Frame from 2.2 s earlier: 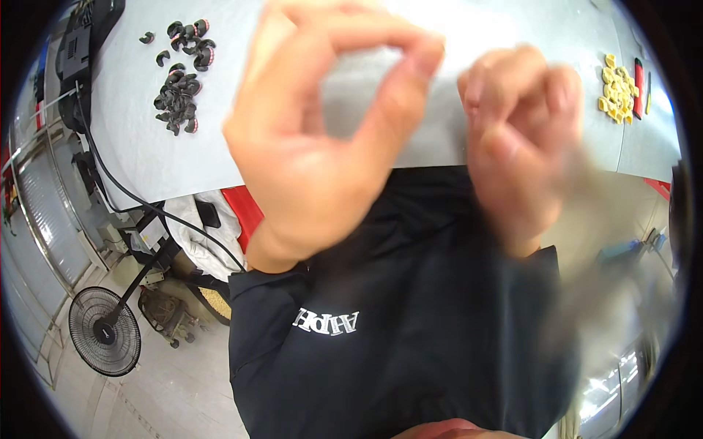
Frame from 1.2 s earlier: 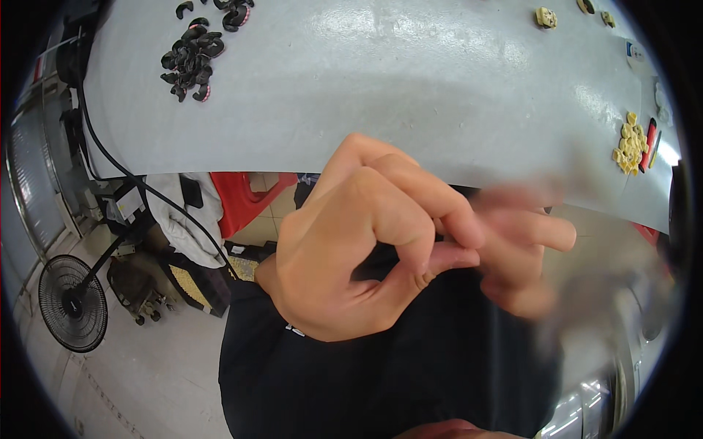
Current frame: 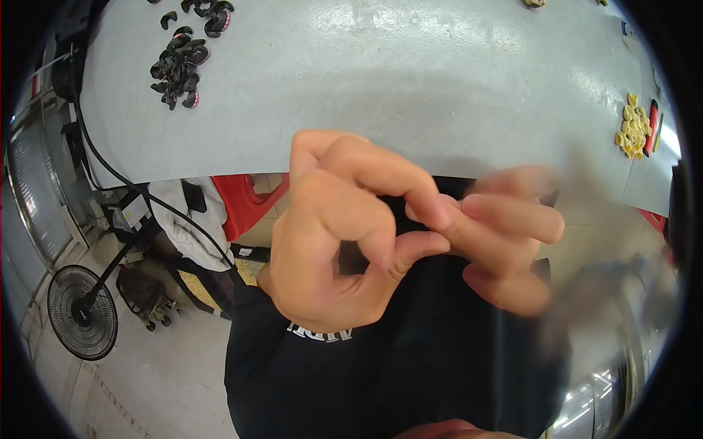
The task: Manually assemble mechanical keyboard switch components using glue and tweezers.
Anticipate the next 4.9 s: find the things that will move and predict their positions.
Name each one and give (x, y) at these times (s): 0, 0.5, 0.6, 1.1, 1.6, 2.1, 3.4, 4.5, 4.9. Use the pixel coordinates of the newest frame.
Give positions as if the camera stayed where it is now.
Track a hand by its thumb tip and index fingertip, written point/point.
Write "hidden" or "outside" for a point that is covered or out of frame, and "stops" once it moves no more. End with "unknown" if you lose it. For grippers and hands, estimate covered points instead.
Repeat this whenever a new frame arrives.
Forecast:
left hand: (449, 235)/(381, 251) (456, 234)/(391, 244) (456, 231)/(395, 246) (444, 228)/(395, 249) (363, 216)/(377, 198) (361, 231)/(378, 208) (373, 238)/(378, 222) (417, 202)/(417, 178) (420, 201)/(395, 184)
right hand: (426, 271)/(477, 280) (420, 262)/(476, 279) (417, 260)/(476, 277) (420, 252)/(476, 271) (417, 232)/(461, 268) (374, 220)/(434, 251) (437, 231)/(513, 248) (404, 207)/(487, 233) (413, 199)/(484, 243)

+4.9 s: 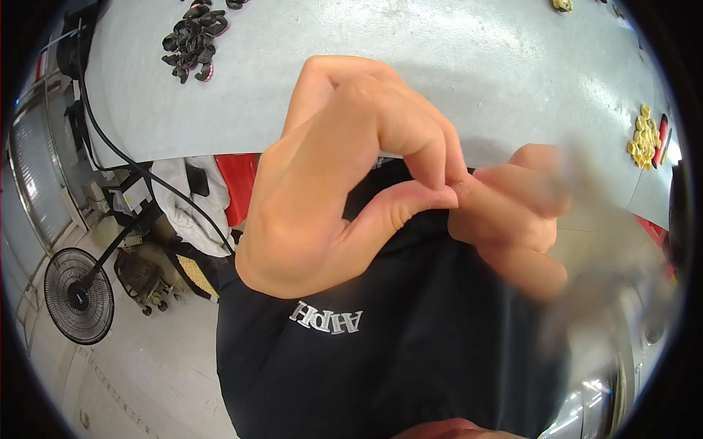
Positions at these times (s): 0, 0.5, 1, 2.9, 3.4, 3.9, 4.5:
left hand: (440, 190)/(423, 170) (448, 176)/(428, 190) (469, 218)/(463, 210) (490, 105)/(518, 114) (500, 140)/(513, 140) (520, 117)/(506, 112) (506, 157)/(502, 129)
right hand: (431, 189)/(502, 236) (427, 227)/(496, 235) (580, 218)/(613, 175) (564, 159)/(565, 107) (554, 151)/(557, 103) (541, 150)/(544, 98) (536, 170)/(580, 148)

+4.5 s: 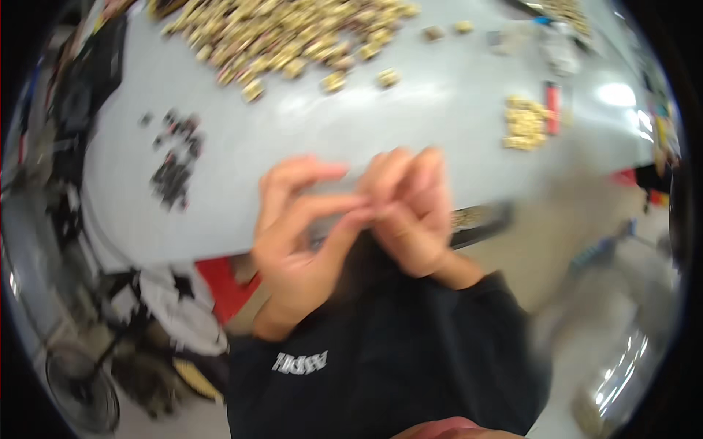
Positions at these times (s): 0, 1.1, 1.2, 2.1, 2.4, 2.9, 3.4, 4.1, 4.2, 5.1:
left hand: (365, 214)/(352, 200) (364, 221)/(345, 211) (373, 238)/(341, 228) (359, 237)/(335, 245) (358, 240)/(335, 252) (359, 243)/(334, 247) (375, 206)/(366, 190) (351, 203)/(352, 188) (350, 205)/(354, 192) (372, 225)/(360, 189)
right hand: (380, 215)/(414, 183) (357, 224)/(403, 219) (358, 229)/(407, 225) (352, 230)/(403, 239) (350, 234)/(401, 243) (366, 246)/(411, 224) (412, 202)/(413, 165) (404, 201)/(401, 162) (403, 203)/(399, 165) (409, 190)/(361, 166)

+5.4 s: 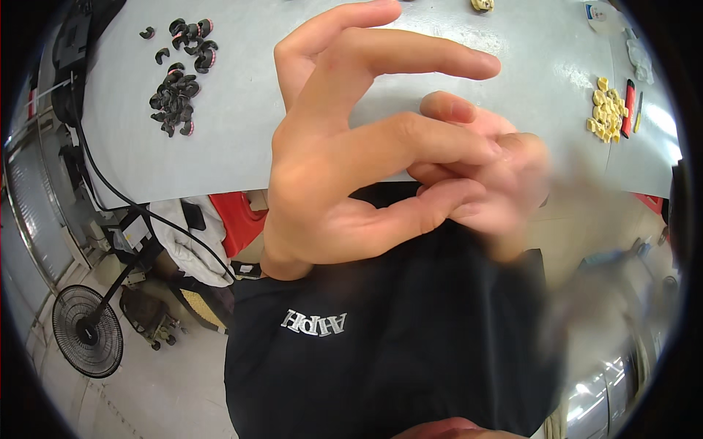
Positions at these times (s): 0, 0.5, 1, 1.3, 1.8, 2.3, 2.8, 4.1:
left hand: (460, 188)/(468, 135) (419, 166)/(428, 130) (360, 167)/(355, 134) (365, 172)/(363, 143) (379, 193)/(374, 168) (392, 219)/(378, 192) (431, 187)/(413, 159) (407, 161)/(360, 149)
right hand: (502, 147)/(459, 110) (482, 152)/(449, 102) (465, 163)/(436, 115) (461, 168)/(431, 118) (454, 167)/(425, 118) (452, 152)/(430, 161) (467, 158)/(428, 110) (459, 142)/(430, 106)

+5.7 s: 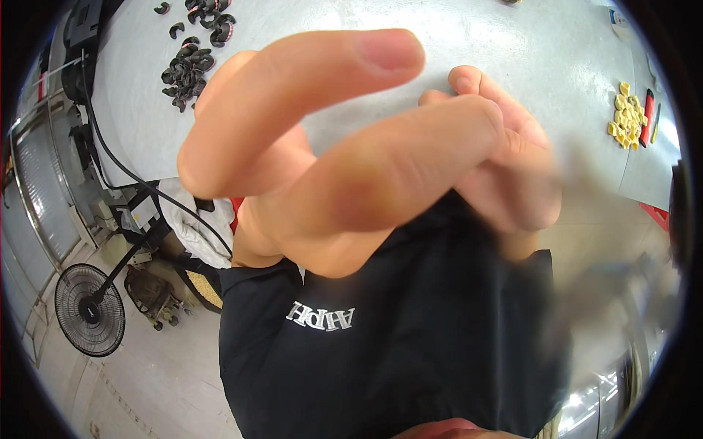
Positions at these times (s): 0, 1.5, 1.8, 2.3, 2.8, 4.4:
left hand: (445, 146)/(389, 124) (457, 153)/(398, 131) (421, 134)/(379, 113) (437, 159)/(429, 130) (414, 149)/(418, 136) (490, 142)/(470, 130)
right hand: (489, 124)/(461, 82) (493, 125)/(444, 72) (483, 127)/(434, 72) (474, 120)/(451, 77) (520, 125)/(469, 133) (508, 131)/(528, 104)

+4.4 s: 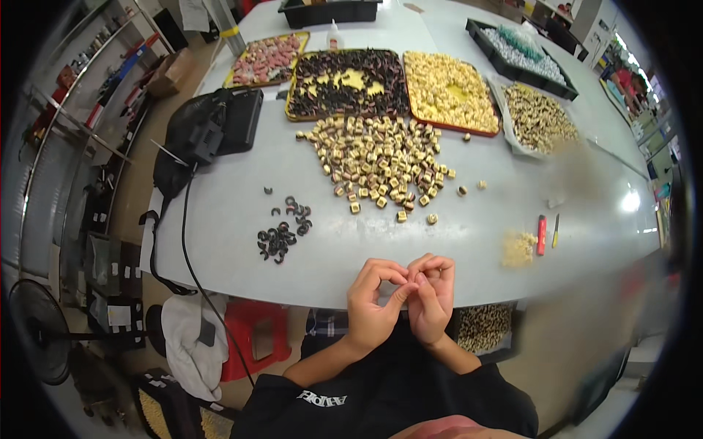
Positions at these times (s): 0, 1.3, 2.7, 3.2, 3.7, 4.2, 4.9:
left hand: (413, 287)/(403, 283) (410, 284)/(400, 284) (397, 277)/(384, 288) stops

